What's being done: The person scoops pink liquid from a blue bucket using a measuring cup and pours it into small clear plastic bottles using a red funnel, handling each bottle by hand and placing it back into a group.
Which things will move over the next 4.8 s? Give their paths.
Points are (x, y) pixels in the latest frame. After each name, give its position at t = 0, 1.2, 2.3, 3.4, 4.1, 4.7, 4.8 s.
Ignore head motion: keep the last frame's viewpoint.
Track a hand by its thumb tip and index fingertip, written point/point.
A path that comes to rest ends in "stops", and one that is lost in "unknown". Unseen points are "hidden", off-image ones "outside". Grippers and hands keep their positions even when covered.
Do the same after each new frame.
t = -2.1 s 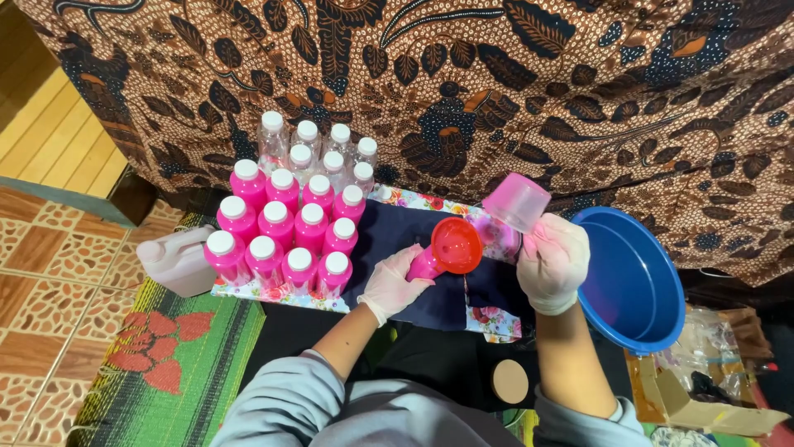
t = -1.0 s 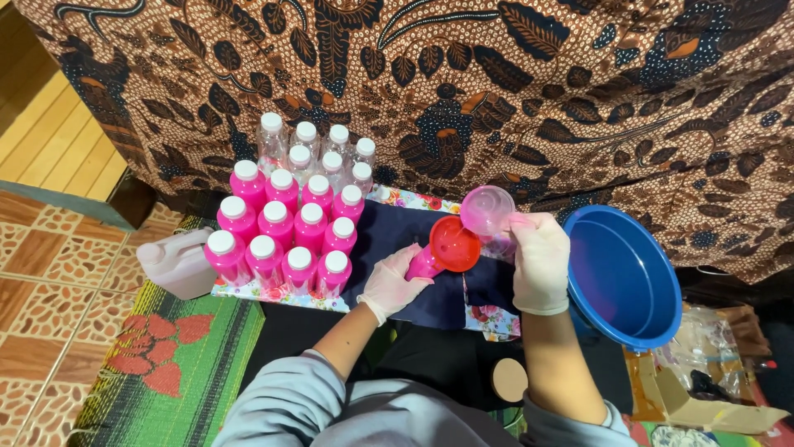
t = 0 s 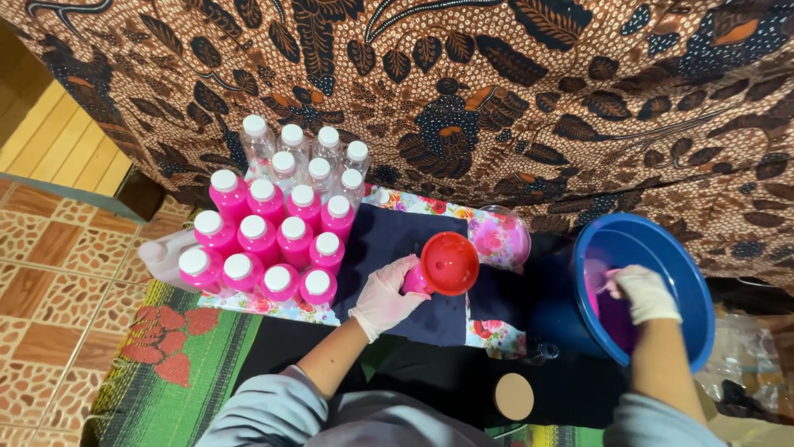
translucent pink measuring cup: (597, 278) (589, 305) (621, 275) (626, 271) (598, 287) (635, 275) (637, 276)
right hand: (616, 296)/(607, 288) (573, 279)/(571, 280) (645, 286)/(644, 287) (648, 285)/(648, 288) (616, 288)/(613, 287) (655, 288)/(656, 290) (657, 288)/(659, 290)

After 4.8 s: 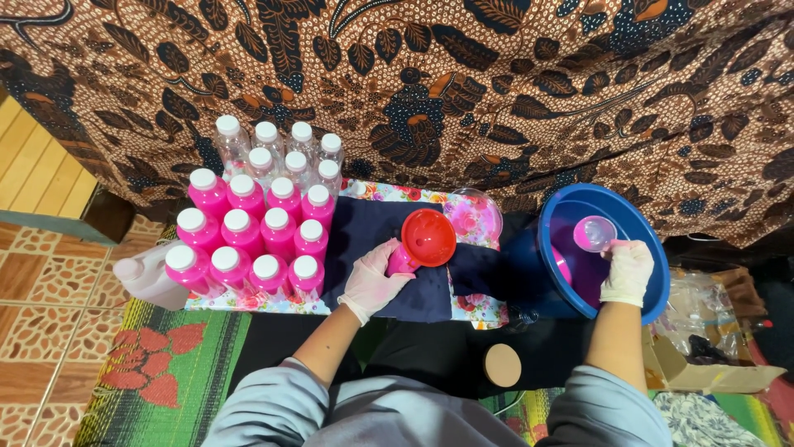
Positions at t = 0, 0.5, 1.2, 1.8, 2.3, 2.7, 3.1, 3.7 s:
translucent pink measuring cup: (594, 233) (579, 210) (453, 208) (458, 224) (432, 202) (438, 187) (456, 185) (470, 223)
right hand: (613, 242)/(615, 244) (590, 222)/(592, 227) (472, 225)/(478, 234) (479, 241)/(479, 243) (451, 222)/(457, 224) (450, 205)/(455, 206) (472, 208)/(477, 207) (483, 249)/(491, 244)

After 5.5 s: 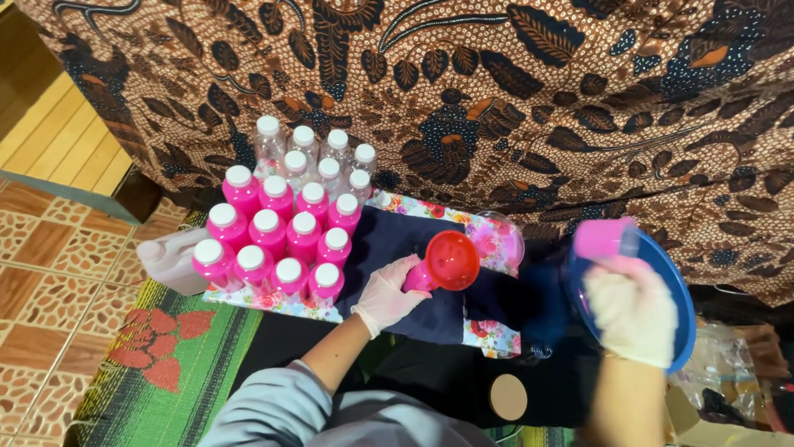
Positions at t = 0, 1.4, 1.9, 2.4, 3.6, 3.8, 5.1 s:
translucent pink measuring cup: (605, 240) (563, 279) (564, 278) (593, 266) (629, 293) (637, 290) (493, 239)
right hand: (612, 262)/(623, 247) (557, 275)/(556, 272) (560, 277)/(559, 273) (613, 272)/(612, 273) (640, 315)/(642, 312) (651, 313)/(645, 305) (507, 259)/(508, 264)

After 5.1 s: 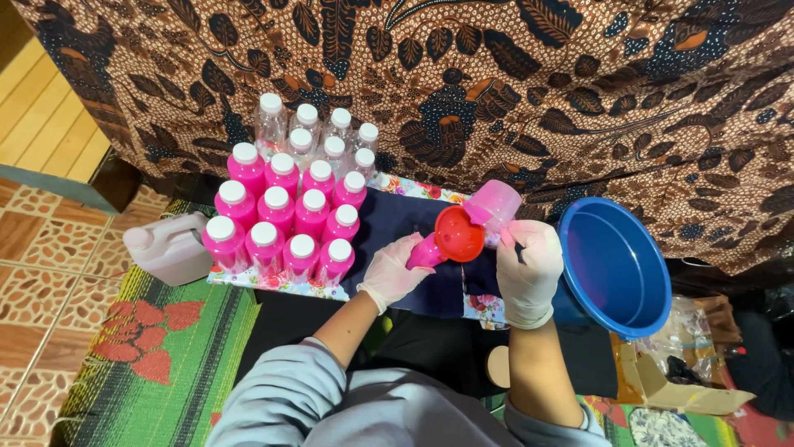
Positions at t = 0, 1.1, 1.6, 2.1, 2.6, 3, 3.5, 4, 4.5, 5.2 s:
translucent pink measuring cup: (493, 206) (493, 218) (479, 197) (503, 195) (513, 201) (515, 202) (511, 196) (483, 204) (595, 201) (554, 261)
left hand: (434, 271)/(422, 242) (434, 270)/(421, 240) (434, 271)/(421, 241) (433, 271)/(420, 241) (432, 271)/(421, 240) (433, 271)/(421, 240) (433, 271)/(421, 240) (433, 271)/(419, 239) (425, 268)/(416, 236) (419, 261)/(418, 239)
right hand: (506, 225)/(508, 230) (503, 249)/(510, 249) (492, 227)/(499, 229) (506, 230)/(515, 231) (510, 239)/(522, 236) (516, 240)/(527, 236) (526, 219)/(528, 228) (513, 220)/(519, 225) (607, 218)/(610, 222) (557, 254)/(555, 250)

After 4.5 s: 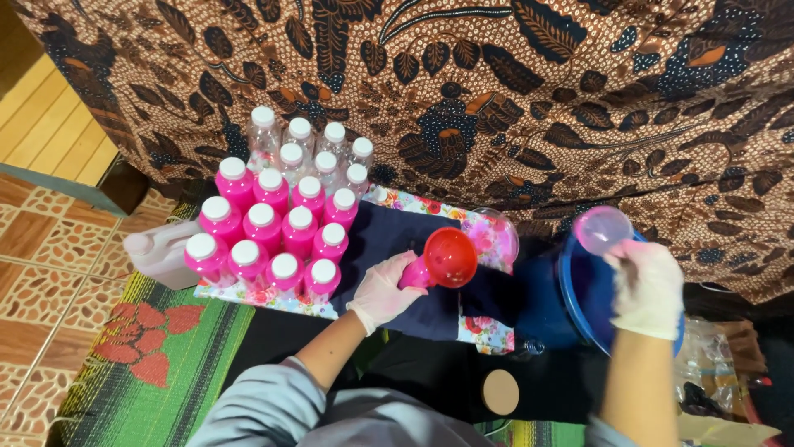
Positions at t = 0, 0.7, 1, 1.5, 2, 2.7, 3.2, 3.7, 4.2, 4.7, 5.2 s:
translucent pink measuring cup: (603, 231) (562, 284) (562, 275) (563, 270) (572, 270) (592, 271) (606, 272) (610, 279) (608, 256) (475, 228) (489, 229)
right hand: (615, 249)/(619, 254) (565, 277)/(564, 273) (554, 265)/(554, 264) (554, 262)/(557, 262) (580, 261)/(585, 271) (609, 276)/(611, 289) (621, 291)/(620, 293) (620, 292)/(625, 295) (616, 274)/(621, 276) (495, 253)/(494, 260) (499, 253)/(503, 259)

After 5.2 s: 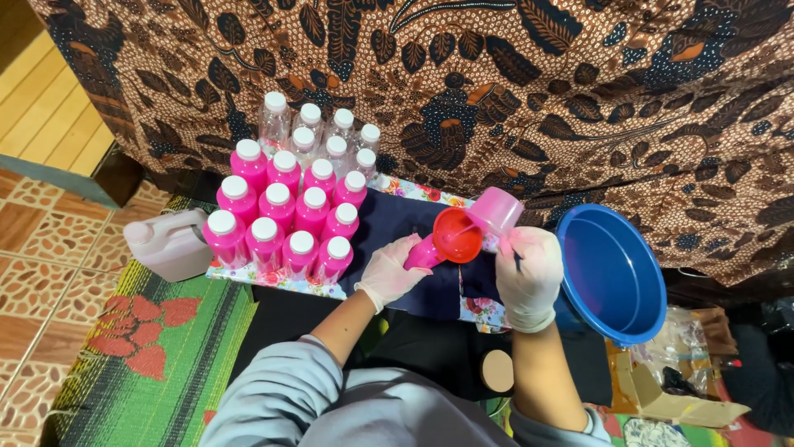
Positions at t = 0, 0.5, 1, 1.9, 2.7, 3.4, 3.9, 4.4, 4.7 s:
translucent pink measuring cup: (494, 212) (492, 230) (480, 211) (501, 205) (500, 207) (506, 206) (503, 206) (489, 223) (492, 224)
left hand: (431, 272)/(420, 243) (431, 273)/(420, 243) (431, 273)/(419, 242) (431, 271)/(419, 241) (431, 272)/(418, 240) (430, 271)/(418, 241) (433, 273)/(419, 239) (408, 256)/(414, 234) (412, 251)/(416, 235)
right hand: (503, 235)/(508, 241) (504, 262)/(510, 265) (490, 243)/(499, 247) (504, 247)/(512, 246) (499, 250)/(510, 246) (509, 235)/(519, 237) (518, 223)/(519, 223) (489, 246)/(495, 241) (519, 235)/(514, 247)

